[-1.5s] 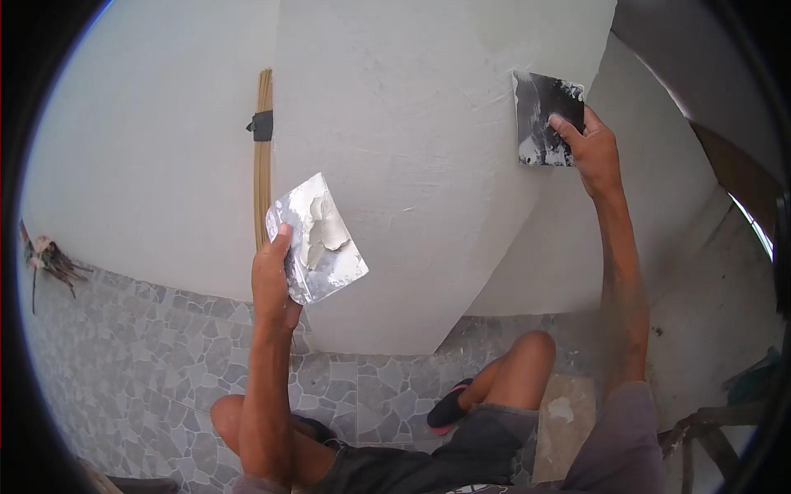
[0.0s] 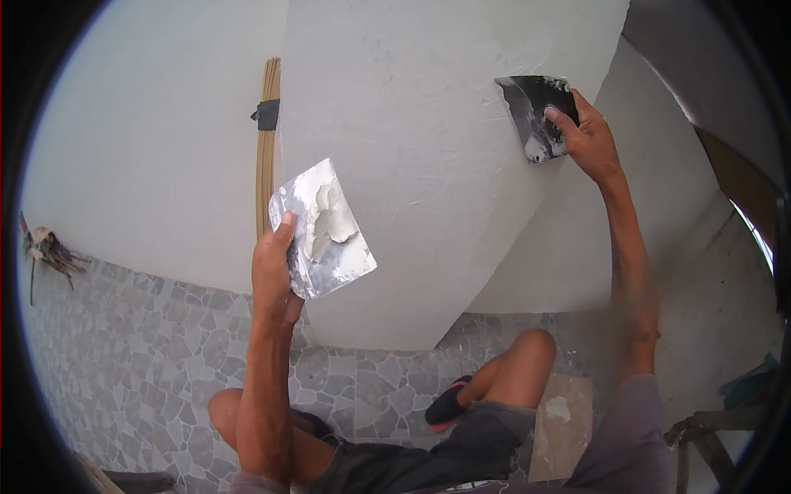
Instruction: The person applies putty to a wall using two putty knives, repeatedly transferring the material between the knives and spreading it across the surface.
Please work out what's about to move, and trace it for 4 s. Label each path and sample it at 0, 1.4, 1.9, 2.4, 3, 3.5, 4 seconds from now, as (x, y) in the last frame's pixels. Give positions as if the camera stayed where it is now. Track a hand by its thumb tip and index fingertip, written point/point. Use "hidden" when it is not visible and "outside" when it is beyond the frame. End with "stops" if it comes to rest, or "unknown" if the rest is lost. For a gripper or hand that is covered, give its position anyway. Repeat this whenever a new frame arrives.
wide silver putty knife: (323, 230) (324, 226) (326, 220) (328, 216) (330, 211) (323, 201) (313, 201)
dark metal putty knife: (540, 116) (529, 109) (533, 102) (515, 101) (537, 88) (502, 46) (471, 28)
right hand: (544, 116)/(544, 94) (545, 102)/(539, 85) (543, 98)/(535, 82) (536, 91)/(530, 76) (546, 85)/(542, 76) (511, 39)/(512, 35) (489, 27)/(491, 24)

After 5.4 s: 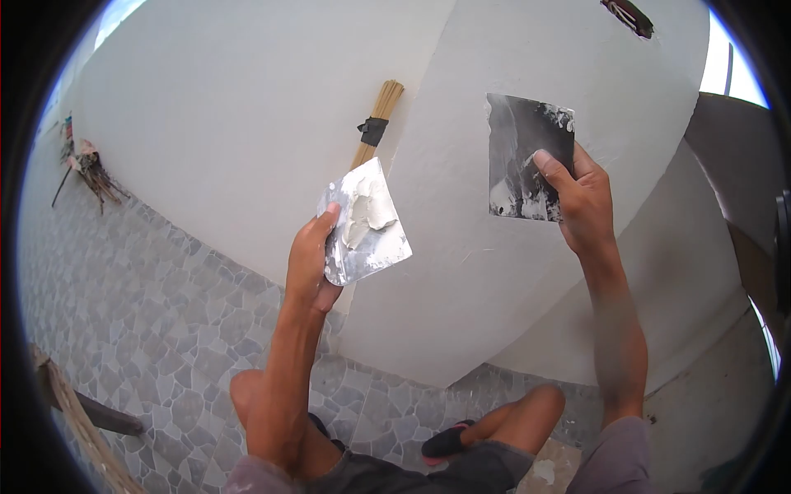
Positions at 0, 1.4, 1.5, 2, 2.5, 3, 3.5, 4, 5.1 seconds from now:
dark metal putty knife: (530, 157) (535, 97) (538, 76) (535, 83) (527, 32) (539, 45) (571, 25) (570, 34) (544, 24)
right hand: (542, 153)/(529, 134) (532, 99)/(527, 68) (534, 94)/(529, 64) (528, 90)/(521, 63) (524, 44)/(513, 19) (536, 52)/(531, 31) (555, 53)/(574, 38) (548, 58)/(565, 49) (546, 41)/(553, 30)

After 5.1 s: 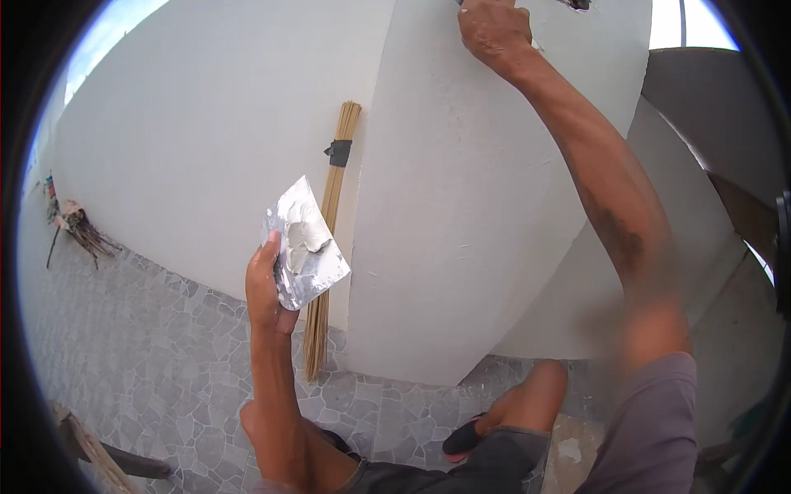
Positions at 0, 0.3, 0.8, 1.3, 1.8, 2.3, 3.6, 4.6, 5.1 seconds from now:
wide silver putty knife: (305, 245) (301, 244) (308, 245) (309, 248) (310, 255) (311, 259) (309, 272) (325, 276) (320, 273)
dark metal putty knife: (467, 2) (478, 143) (490, 234) (484, 234) (484, 235) (479, 277) (491, 275) (482, 272) (471, 269)
left hand: (270, 234)/(290, 224) (268, 235)/(285, 222) (269, 235)/(283, 222) (269, 237)/(283, 224) (270, 241)/(286, 229) (273, 245)/(291, 236) (280, 256)/(298, 249) (299, 258)/(318, 247) (292, 255)/(311, 246)
right hand: (472, 20)/(479, 7) (491, 145)/(488, 132) (509, 235)/(505, 225) (507, 236)/(497, 228) (504, 237)/(498, 229) (498, 274)/(498, 270) (493, 274)/(496, 270) (486, 273)/(491, 266) (479, 271)/(484, 265)

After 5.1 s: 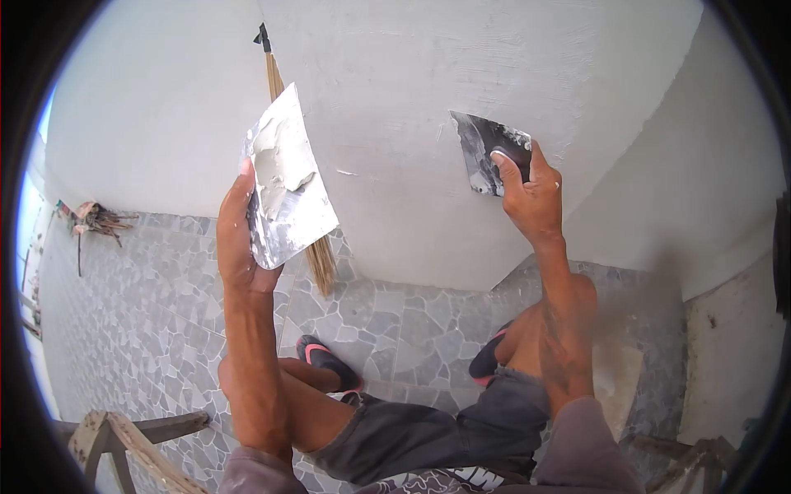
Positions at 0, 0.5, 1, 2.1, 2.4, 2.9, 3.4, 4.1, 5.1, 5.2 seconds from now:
wide silver putty knife: (289, 180) (291, 185) (287, 184) (295, 183) (290, 179) (277, 174) (272, 172) (252, 182) (215, 185) (215, 183)
dark metal putty knife: (492, 153) (484, 162) (481, 169) (425, 203) (415, 203) (397, 198) (410, 201) (381, 205) (352, 139) (354, 161)
left hand: (249, 169)/(275, 150) (249, 179)/(276, 154) (241, 179)/(267, 155) (230, 177)/(258, 150) (225, 179)/(249, 153) (209, 184)/(231, 153) (216, 178)/(239, 150) (194, 184)/(224, 163) (166, 200)/(192, 169) (166, 200)/(192, 168)
right hand: (502, 156)/(509, 149) (492, 165)/(501, 157) (488, 170)/(499, 160) (425, 202)/(432, 199) (414, 205)/(421, 202) (402, 199)/(409, 197) (409, 201)/(416, 198) (386, 202)/(393, 197) (351, 133)/(362, 112) (356, 155)/(364, 134)

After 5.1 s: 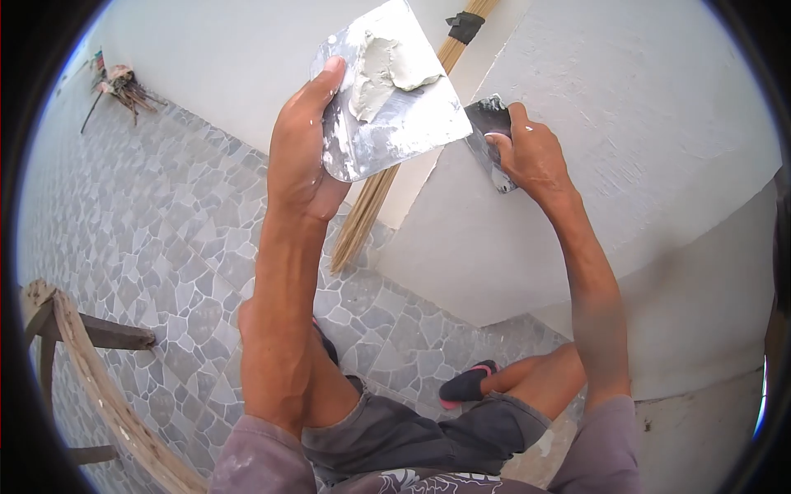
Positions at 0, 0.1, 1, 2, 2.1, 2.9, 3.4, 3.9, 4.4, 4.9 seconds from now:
wide silver putty knife: (392, 94) (393, 92) (408, 97) (413, 103) (415, 102) (418, 113) (427, 113) (427, 121) (435, 122) (430, 137)
dark metal putty knife: (491, 138) (475, 155) (475, 163) (475, 169) (468, 172) (455, 179) (455, 176) (483, 175) (465, 176) (451, 172)
left hand: (332, 66)/(364, 60) (332, 65)/(364, 59) (343, 65)/(379, 68) (352, 74)/(385, 74) (353, 72)/(386, 73) (349, 73)/(387, 71) (364, 77)/(398, 78) (364, 78)/(399, 80) (371, 79)/(405, 80) (359, 73)/(396, 72)
right hand: (493, 133)/(513, 123) (480, 151)/(498, 139) (480, 148)/(497, 143) (478, 151)/(496, 146) (470, 161)/(487, 155) (466, 173)/(478, 168) (471, 168)/(481, 163) (478, 159)/(483, 151) (469, 155)/(467, 141) (471, 168)/(470, 158)

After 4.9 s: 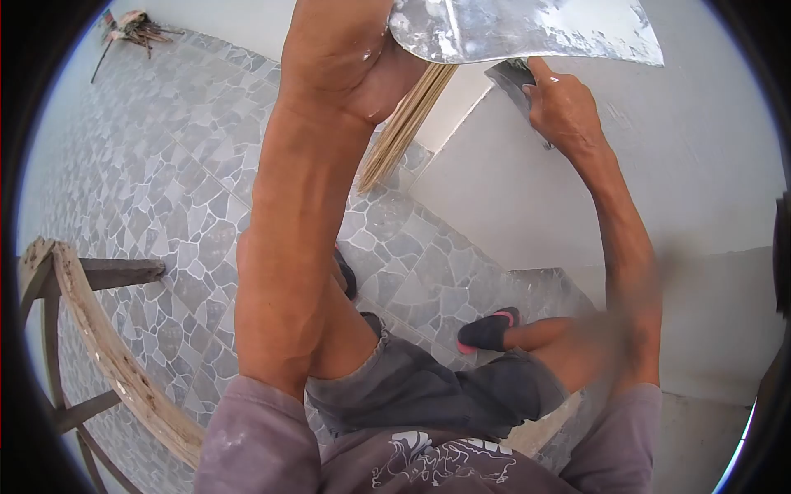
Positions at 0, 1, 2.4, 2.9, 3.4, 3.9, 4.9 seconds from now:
wide silver putty knife: (519, 19) (540, 32) (552, 37) (558, 37) (582, 69) (563, 86) hidden
dark metal putty knife: (515, 89) (520, 96) (442, 160) (440, 191) (439, 218) (529, 212) (498, 234)
left hand: outside outside outside outside outside outside/(554, 14) outside/(573, 8)
right hand: (540, 89)/(542, 77) (537, 95)/(535, 80) (458, 168)/(456, 159) (436, 180)/(436, 176) (448, 226)/(454, 219) (544, 226)/(543, 222) (511, 248)/(511, 243)

